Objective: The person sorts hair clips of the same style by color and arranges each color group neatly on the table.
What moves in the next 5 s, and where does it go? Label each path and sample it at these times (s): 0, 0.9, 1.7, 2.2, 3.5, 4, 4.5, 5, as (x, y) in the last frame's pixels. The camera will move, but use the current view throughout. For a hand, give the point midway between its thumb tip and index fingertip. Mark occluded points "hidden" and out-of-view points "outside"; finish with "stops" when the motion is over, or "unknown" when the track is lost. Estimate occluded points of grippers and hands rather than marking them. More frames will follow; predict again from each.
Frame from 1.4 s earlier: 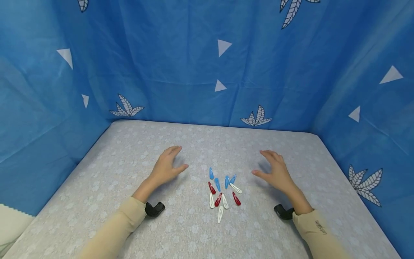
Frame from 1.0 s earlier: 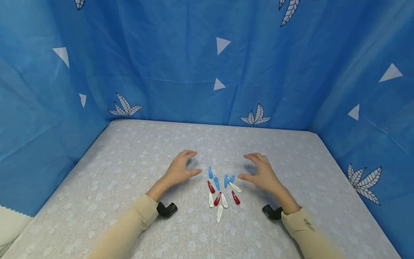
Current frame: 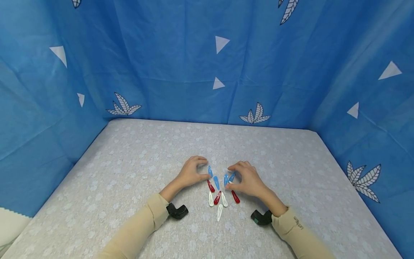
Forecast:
blue hair clip: (210, 172) (210, 172) (210, 171) (208, 164) (210, 155) stops
blue hair clip: (226, 180) (226, 180) (226, 179) (228, 161) (217, 153) stops
left hand: (209, 170) (210, 172) (210, 172) (207, 164) (210, 155) stops
right hand: (227, 180) (225, 183) (224, 181) (227, 163) (216, 155) (215, 156) (215, 156) (231, 157)

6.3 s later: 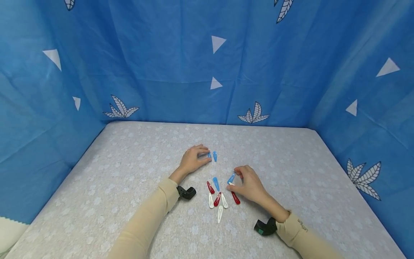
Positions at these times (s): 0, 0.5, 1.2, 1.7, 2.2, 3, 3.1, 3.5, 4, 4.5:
blue hair clip: (232, 179) (231, 179) (230, 178) (230, 176) (232, 164) (224, 148) (224, 149) (221, 152) (221, 156) (221, 157)
right hand: (230, 181) (230, 181) (229, 180) (229, 178) (232, 164) (223, 148) (222, 149) (220, 152) (219, 156) (219, 157)

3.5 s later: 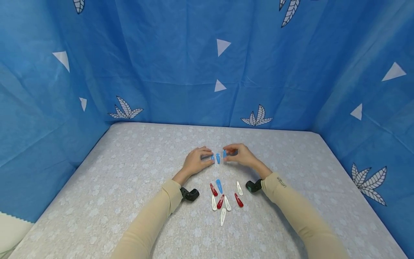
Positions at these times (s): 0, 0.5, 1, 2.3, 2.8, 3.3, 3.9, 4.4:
right hand: (223, 154) (222, 158) (222, 159) (223, 176) (219, 184) (217, 188) stops

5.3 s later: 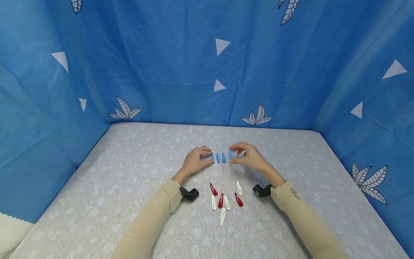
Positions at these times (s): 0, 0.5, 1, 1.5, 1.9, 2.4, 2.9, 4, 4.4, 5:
right hand: (230, 156) (229, 151) (229, 155) (228, 157) (227, 158) (228, 158) (236, 163) (241, 192) (239, 197) (238, 200)

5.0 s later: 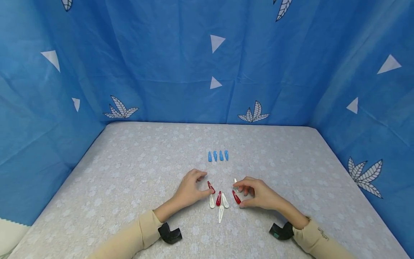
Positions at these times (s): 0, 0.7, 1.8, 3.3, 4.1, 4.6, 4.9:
red hair clip: (211, 187) (212, 188) (211, 188) (210, 169) stops
red hair clip: (237, 198) (237, 198) (236, 198) (220, 168) (217, 169) stops
left hand: (210, 184) (212, 190) (212, 189) (211, 171) stops
right hand: (236, 198) (235, 200) (234, 200) (218, 170) stops

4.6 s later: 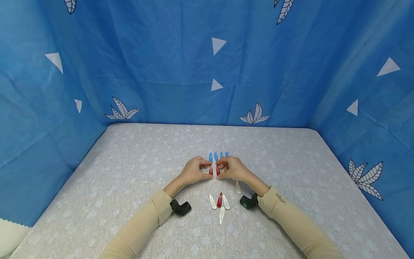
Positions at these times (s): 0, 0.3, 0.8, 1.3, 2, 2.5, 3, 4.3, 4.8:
red hair clip: (219, 201) (219, 201) (219, 201) (219, 201) (219, 200) (220, 200) (220, 199) (228, 171) (224, 167)
right hand: (216, 172) (218, 172) (220, 186) (220, 198) (219, 202) (218, 203) (218, 203) (227, 172) (224, 168)

